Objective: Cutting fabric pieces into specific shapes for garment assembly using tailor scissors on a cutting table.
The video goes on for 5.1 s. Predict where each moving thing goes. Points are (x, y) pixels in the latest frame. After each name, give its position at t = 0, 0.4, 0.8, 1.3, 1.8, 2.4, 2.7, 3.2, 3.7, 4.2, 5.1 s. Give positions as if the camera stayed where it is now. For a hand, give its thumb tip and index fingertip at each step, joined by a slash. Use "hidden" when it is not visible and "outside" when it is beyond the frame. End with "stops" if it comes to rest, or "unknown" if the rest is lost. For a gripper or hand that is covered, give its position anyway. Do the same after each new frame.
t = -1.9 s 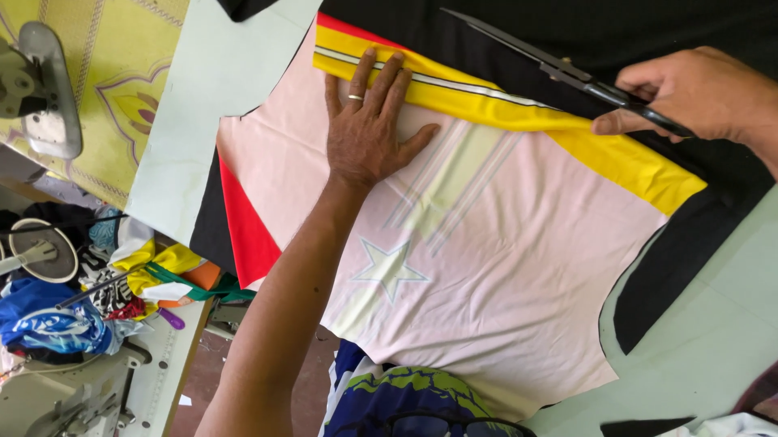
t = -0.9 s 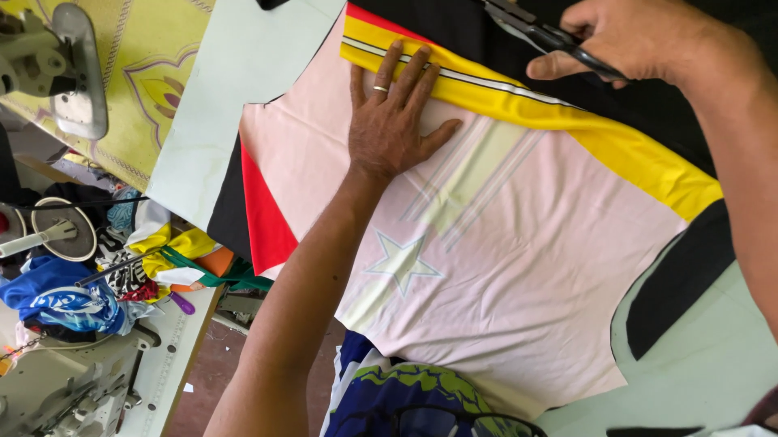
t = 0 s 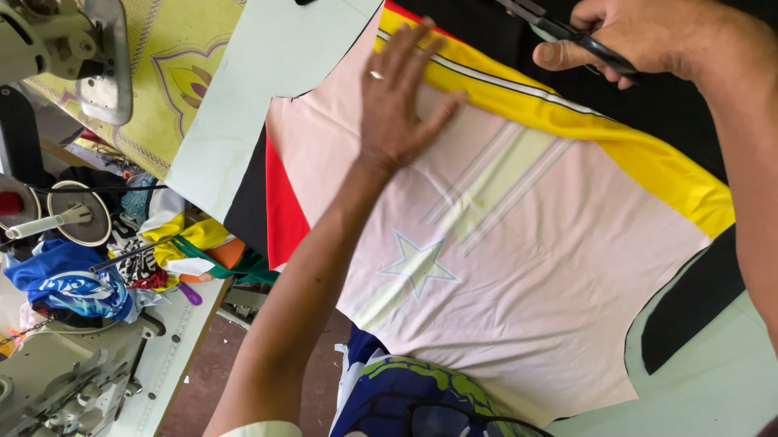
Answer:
black tailor scissors: (541, 22) (528, 21) (522, 18) (532, 9) (543, 93) (664, 430) (635, 417) (644, 327) (652, 343) outside outside
pink jersey panel with star and yellow stripe: (477, 218) (477, 218) (477, 218) (477, 218) (477, 218) (477, 218) (477, 218) (477, 218) (477, 218) (477, 218) (471, 249)
tapered black fabric scrap: outside outside outside outside outside outside outside (401, 117) (401, 121) outside outside
curved black fabric scrap: (687, 303) (687, 303) (687, 303) (687, 303) (687, 303) (687, 303) (687, 303) (687, 303) (687, 303) (687, 303) outside
left hand: (464, 97)/(443, 37) (345, 28)/outside (347, 32)/outside (345, 29)/outside (346, 28)/outside (335, 35)/outside (327, 36)/outside (403, 185)/(387, 141) (403, 193)/(386, 147) (706, 377)/(775, 366) (367, 290)/(368, 279)
right hand: (529, 54)/(584, 65) (501, 40)/(548, 53) (493, 46)/(542, 52) (463, 7)/(530, 33) (520, 162)/(567, 174) outside outside (603, 355)/(589, 368) (593, 372)/(593, 384) outside outside

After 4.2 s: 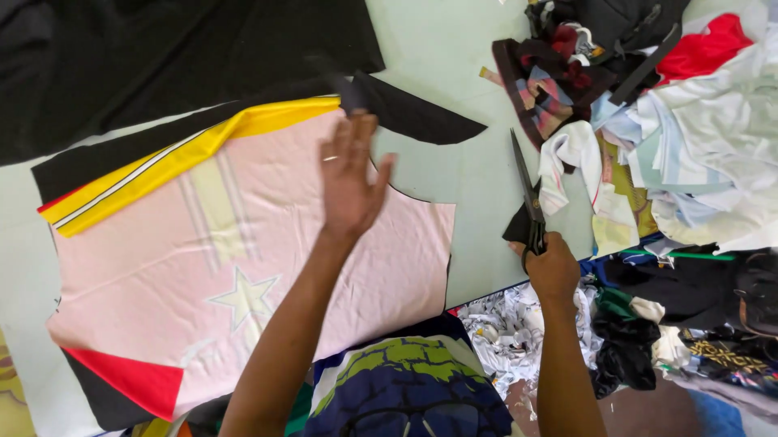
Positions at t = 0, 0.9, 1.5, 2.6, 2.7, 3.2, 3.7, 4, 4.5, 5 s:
black tailor scissors: (531, 200) (529, 208) (529, 208) (529, 208) (529, 208) (529, 208) (529, 208) (529, 208) (536, 207) (515, 239)
pink jersey panel with star and yellow stripe: (255, 249) (268, 244) (261, 256) (193, 249) (187, 245) (171, 232) (171, 232) (176, 244) (182, 251) (185, 254)
large black fabric sheet: (176, 58) (176, 58) (176, 58) (176, 58) (176, 58) (124, 42) hidden hidden hidden hidden
black garment panel: (115, 154) (100, 164) (115, 156) (28, 155) (18, 161) (46, 147) stops
tapered black fabric scrap: (346, 91) (507, 67) (517, 77) stops
curved black fabric scrap: (417, 115) (495, 55) (509, 51) stops
left hand: (390, 155)/(371, 117) (223, 337)/(219, 330) (96, 396)/(78, 391) (120, 230)/(87, 210) (95, 202)/(71, 189) (27, 96)/outside (289, 223)/(270, 183) (303, 233)/(289, 196) (329, 274)/(316, 252) (377, 260)/(372, 238)
right hand: (511, 242)/(540, 247) (517, 82)/(535, 89) (473, 235)/(479, 231) (300, 226)/(308, 197) (335, 167)/(329, 148) (356, 25)/(343, 26) (388, 173)/(394, 159) (373, 200)/(374, 194) (525, 255)/(536, 253) (514, 298)/(521, 287)

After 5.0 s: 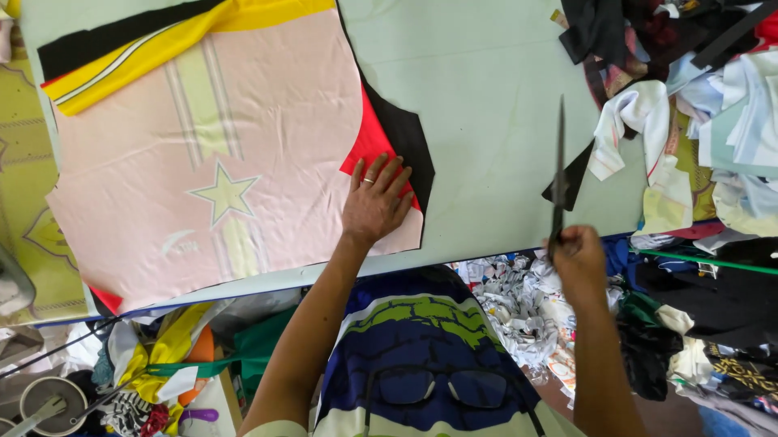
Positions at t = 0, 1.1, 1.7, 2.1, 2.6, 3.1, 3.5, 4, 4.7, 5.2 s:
black tailor scissors: (559, 188) (449, 216) (439, 193) (437, 173) (546, 162) (580, 158) stops
tapered black fabric scrap: (590, 34) (590, 34) (590, 34) (590, 34) (590, 34) (590, 34) outside (539, 57) (503, 169) (477, 124)
curved black fabric scrap: (592, 15) (592, 15) (592, 15) (592, 15) (592, 15) (592, 15) outside (551, 17) stops
left hand: (411, 192)/(411, 168) (411, 190)/(411, 169) (412, 190)/(411, 167) (413, 189)/(412, 163) (416, 189)/(415, 164) (418, 191)/(415, 166) (419, 195)/(414, 167) (422, 193)/(415, 165) (478, 114)/(486, 117) (406, 80)/(436, 66)
right hand: (546, 247)/(555, 240) (434, 269)/(466, 271) (422, 237)/(459, 238) (421, 220)/(456, 224) (509, 193)/(546, 192) (618, 65)/(625, 60) outside (577, 106)/(564, 110) (541, 209)/(538, 199) (518, 198)/(515, 178)

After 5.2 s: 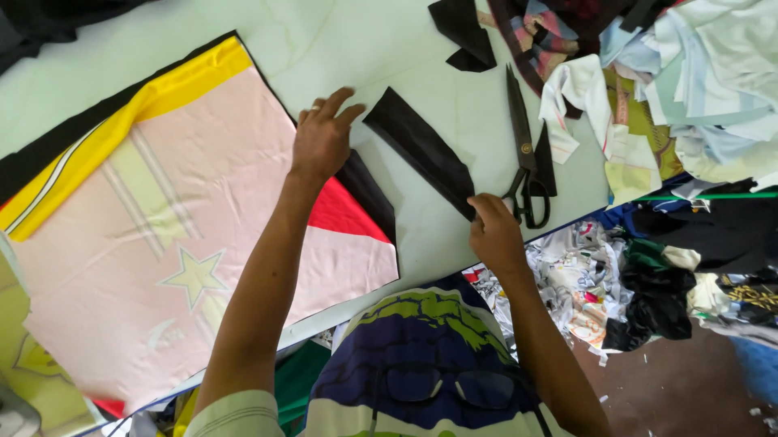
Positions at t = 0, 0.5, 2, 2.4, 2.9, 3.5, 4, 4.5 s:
tapered black fabric scrap: (422, 148) (403, 101) (415, 157) (412, 155) (424, 180) (468, 187) (443, 182) (464, 191)
curved black fabric scrap: (462, 33) (454, 26) (320, 27) stops
left hand: (340, 124)/(365, 105) (408, 135)/(401, 110) (380, 120)/(376, 90) (371, 143)/(376, 135) (386, 145)/(391, 138) (392, 161)/(395, 154) (386, 144)/(386, 153) (412, 163)/(414, 140)
right hand: (480, 212)/(472, 193) (473, 56)/(480, 60) (453, 201)/(463, 183) (435, 214)/(438, 205) (497, 206)/(486, 203) (551, 214)/(561, 194) (530, 208)/(528, 203) (526, 225)/(529, 209)

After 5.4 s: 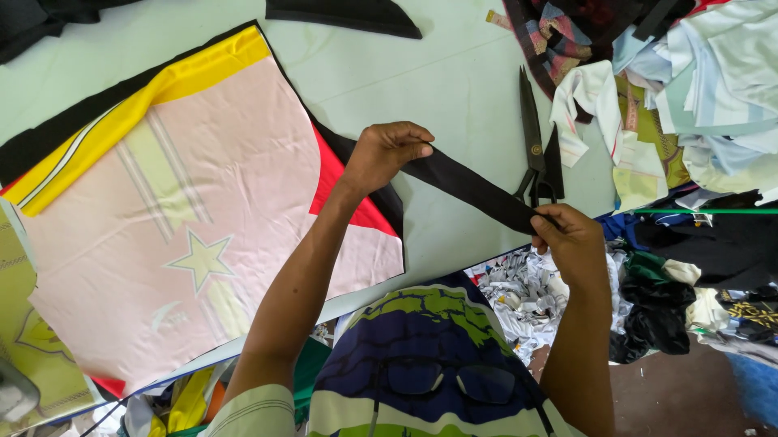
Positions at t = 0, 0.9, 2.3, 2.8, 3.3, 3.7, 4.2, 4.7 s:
tapered black fabric scrap: (468, 186) (415, 153) (412, 168) (412, 176) (408, 175) stops
pink tailor's chalk: hidden (479, 208) (467, 220) hidden hidden hidden hidden hidden
left hand: (431, 148)/(432, 139) (377, 125)/(369, 121) (378, 142)/(376, 130) (379, 138)/(376, 123) (377, 136)/(377, 124) (377, 136)/(376, 125) (377, 133)/(375, 123) (325, 197)/(322, 186)
right hand: (536, 219)/(534, 213) (446, 217)/(438, 208) (438, 233)/(429, 227) (436, 221)/(441, 204) (433, 223)/(443, 205) (432, 222)/(443, 208) (431, 222)/(443, 207) (429, 215)/(443, 201)

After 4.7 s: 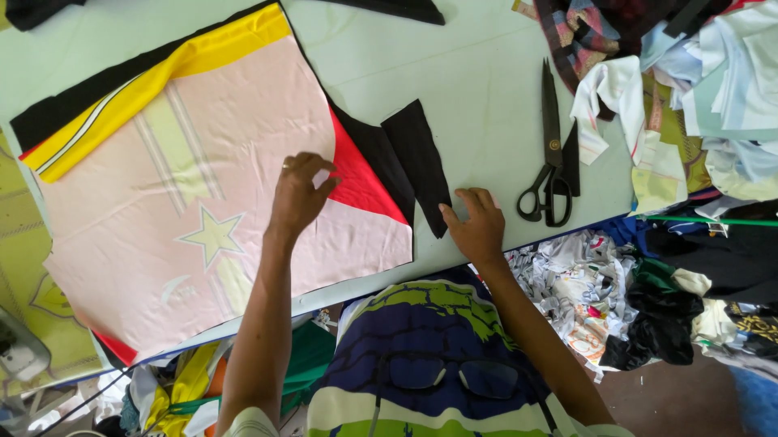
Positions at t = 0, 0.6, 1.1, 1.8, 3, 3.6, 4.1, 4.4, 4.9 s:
black tailor scissors: (552, 147) (552, 147) (553, 149) (552, 147) (494, 231) (419, 278) (410, 254) (410, 244) (411, 224)
left hand: (337, 180)/(335, 169) (342, 195)/(342, 193) (399, 152)/(395, 149) (383, 155)/(382, 152) (402, 168)/(397, 152) (405, 168)/(397, 150) (406, 166)/(404, 146) stops
right hand: (440, 204)/(456, 190) (445, 205)/(458, 194) (528, 193)/(536, 188) (535, 198)/(547, 190) (468, 281)/(488, 270) (402, 328)/(414, 328) (381, 290)/(402, 295) (379, 280)/(404, 290) (380, 258)/(406, 274)

